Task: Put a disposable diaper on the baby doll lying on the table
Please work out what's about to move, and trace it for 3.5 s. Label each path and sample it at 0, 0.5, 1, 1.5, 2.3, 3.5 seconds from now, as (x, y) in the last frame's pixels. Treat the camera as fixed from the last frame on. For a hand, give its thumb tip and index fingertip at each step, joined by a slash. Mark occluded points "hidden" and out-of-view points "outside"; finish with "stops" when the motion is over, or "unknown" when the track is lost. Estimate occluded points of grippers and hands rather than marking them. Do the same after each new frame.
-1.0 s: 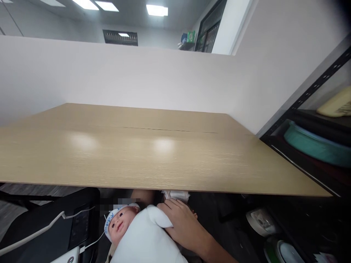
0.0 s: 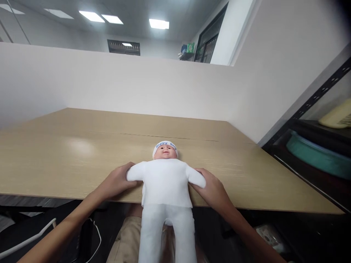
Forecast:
baby doll in white outfit: (167, 199) (165, 180) (162, 151) (161, 138) (161, 135) (161, 131)
left hand: (139, 180)/(138, 171) (141, 167)/(136, 161) (145, 144)/(139, 141) (147, 133)/(141, 132) (144, 131)/(140, 127) (143, 135)/(139, 128)
right hand: (192, 179)/(193, 175) (190, 171)/(192, 164) (182, 147)/(183, 143) (178, 135)/(179, 134) (178, 133)/(183, 127) (182, 145)/(184, 136)

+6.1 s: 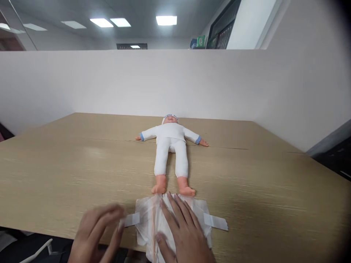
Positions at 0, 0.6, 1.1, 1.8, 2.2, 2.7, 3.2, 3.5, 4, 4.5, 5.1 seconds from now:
baby doll in white outfit: (171, 141) (171, 141) (170, 140) (165, 127) (164, 128) (162, 128) (169, 139) (169, 139) (168, 139) (169, 157) (169, 157)
white disposable diaper: (171, 232) (172, 235) (171, 232) (169, 201) (167, 183) (165, 165) (168, 168) (168, 168) (168, 168) (167, 169) (168, 157)
left hand: (122, 207)/(126, 200) (156, 183)/(188, 176) (175, 177)/(187, 176) (180, 148)/(187, 136) (174, 139)/(180, 127) (178, 144)/(183, 133) (179, 168)/(186, 155) (150, 171)/(159, 163) (139, 175)/(159, 167) (145, 173)/(161, 168) (158, 155)/(158, 156)
right hand: (161, 232)/(159, 200) (162, 233)/(160, 200) (162, 230)/(159, 199) (158, 170)/(160, 158) unknown

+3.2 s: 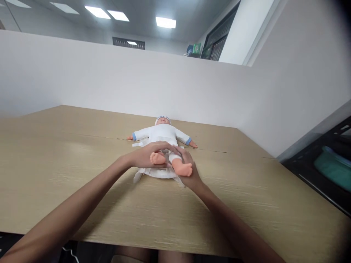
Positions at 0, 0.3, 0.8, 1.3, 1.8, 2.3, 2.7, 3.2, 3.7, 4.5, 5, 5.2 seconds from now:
baby doll in white outfit: (163, 140) (163, 140) (162, 139) (161, 157) stops
white disposable diaper: (160, 171) (160, 171) (160, 171) (159, 167) (161, 156) (163, 141) (162, 148) (162, 160) (162, 167) stops
left hand: (171, 167)/(178, 155) (143, 169)/(152, 162) (131, 173)/(151, 166) (137, 171)/(154, 167) (151, 154)/(151, 156) (160, 127)/(158, 130) (160, 131)/(160, 137) (157, 137)/(153, 140) (178, 155)/(178, 152) (178, 160)/(175, 150) (176, 159)/(175, 148) (175, 159)/(176, 147)
right hand: (173, 161)/(172, 146) (185, 168)/(175, 164) (187, 169)/(171, 167) (169, 184)/(166, 163) (175, 157)/(170, 158) unknown

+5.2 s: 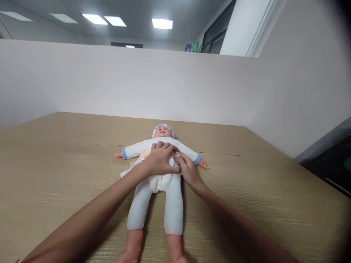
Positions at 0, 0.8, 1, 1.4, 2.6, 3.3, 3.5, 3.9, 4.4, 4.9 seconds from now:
white disposable diaper: (160, 178) (159, 177) (160, 170) (159, 169) (158, 173) (158, 170) (159, 170) (159, 171) (160, 171) (158, 168)
left hand: (178, 168)/(178, 153) (180, 164)/(178, 142) (152, 153)/(152, 146) (136, 166)/(132, 164) (135, 152)/(123, 162) (149, 144)/(136, 155) (153, 143)/(144, 155) (149, 149)/(149, 146) (149, 149)/(148, 153) (152, 177)/(154, 178)
right hand: (175, 155)/(179, 161) (182, 164)/(172, 154) (185, 162)/(176, 152) (171, 155)/(168, 145) (142, 163)/(149, 168) (159, 146)/(161, 152) (154, 148)/(161, 156) (154, 148)/(163, 155) (155, 150)/(162, 153) (161, 175)/(161, 173)

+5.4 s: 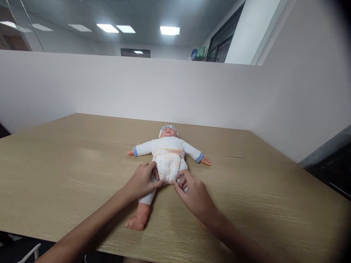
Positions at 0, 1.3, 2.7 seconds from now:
left hand: (167, 180)/(157, 176) (165, 173)/(157, 172) unknown
right hand: (176, 180)/(177, 180) (174, 175)/(181, 168) (174, 173)/(177, 175)

